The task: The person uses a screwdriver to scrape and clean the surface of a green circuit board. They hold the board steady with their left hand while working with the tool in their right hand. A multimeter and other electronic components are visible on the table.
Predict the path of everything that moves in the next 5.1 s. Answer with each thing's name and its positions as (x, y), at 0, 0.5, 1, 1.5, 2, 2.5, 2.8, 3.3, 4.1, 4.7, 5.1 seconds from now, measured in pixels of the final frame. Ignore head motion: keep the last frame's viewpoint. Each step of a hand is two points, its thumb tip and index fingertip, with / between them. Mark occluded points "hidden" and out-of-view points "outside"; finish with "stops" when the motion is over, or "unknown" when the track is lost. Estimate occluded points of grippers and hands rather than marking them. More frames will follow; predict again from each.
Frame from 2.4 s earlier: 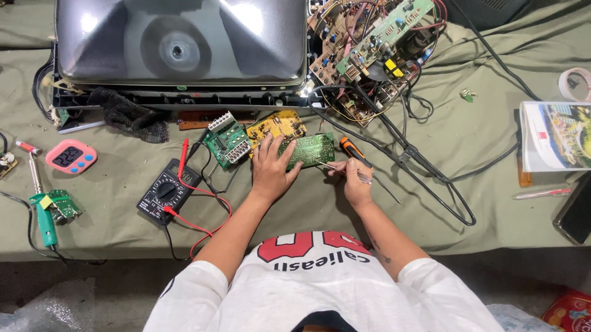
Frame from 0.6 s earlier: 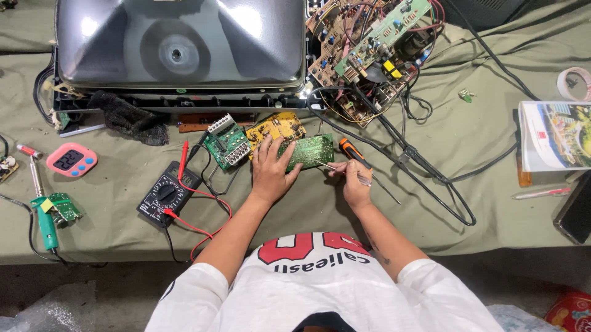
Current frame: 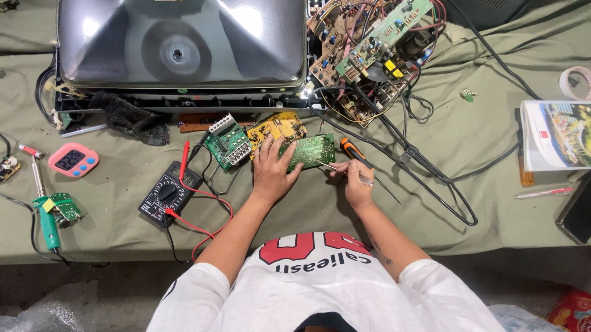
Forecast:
right hand: (353, 160)/(338, 172) (350, 161)/(337, 172) (349, 161)/(334, 170) (340, 163)/(329, 172) (346, 161)/(336, 169) (347, 162)/(337, 171) (345, 164)/(335, 171) (342, 165)/(332, 174) (339, 169)/(335, 182) (343, 166)/(333, 173) (342, 164)/(333, 173)

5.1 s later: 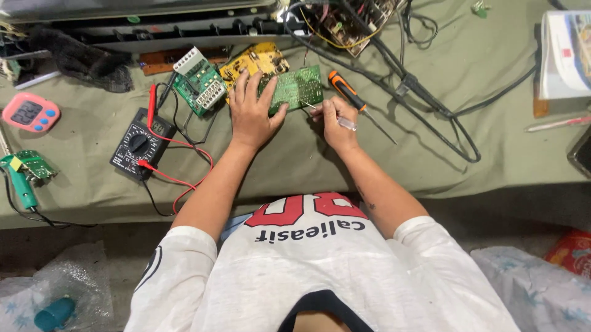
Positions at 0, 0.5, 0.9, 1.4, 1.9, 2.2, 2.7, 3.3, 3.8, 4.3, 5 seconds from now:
green rectangular circuit board: (290, 90) (291, 90) (292, 89) (290, 92) (289, 90) (291, 91) (283, 90) (285, 90) (274, 69) stops
clear-handled screwdriver: (332, 116) (335, 115) (335, 115) (340, 116) (342, 116) (342, 118) (338, 117) (338, 117) (334, 94) (325, 98) (323, 99)
left hand: (287, 103)/(275, 78) (287, 103)/(277, 77) (289, 104)/(278, 79) (287, 106)/(278, 85) (285, 107)/(280, 86) (285, 108)/(280, 84) (301, 113)/(292, 77) (296, 115)/(280, 70) (283, 91)/(270, 52) (289, 85)/(271, 52) (289, 85)/(272, 53)
right hand: (326, 100)/(317, 112) (329, 98)/(319, 111) (328, 97)/(318, 110) (335, 101)/(323, 110) (343, 97)/(327, 108) (339, 101)/(327, 111) (329, 101)/(323, 110) (328, 101)/(321, 111) (327, 78)/(324, 89) (313, 80)/(312, 93) (312, 82)/(310, 97)

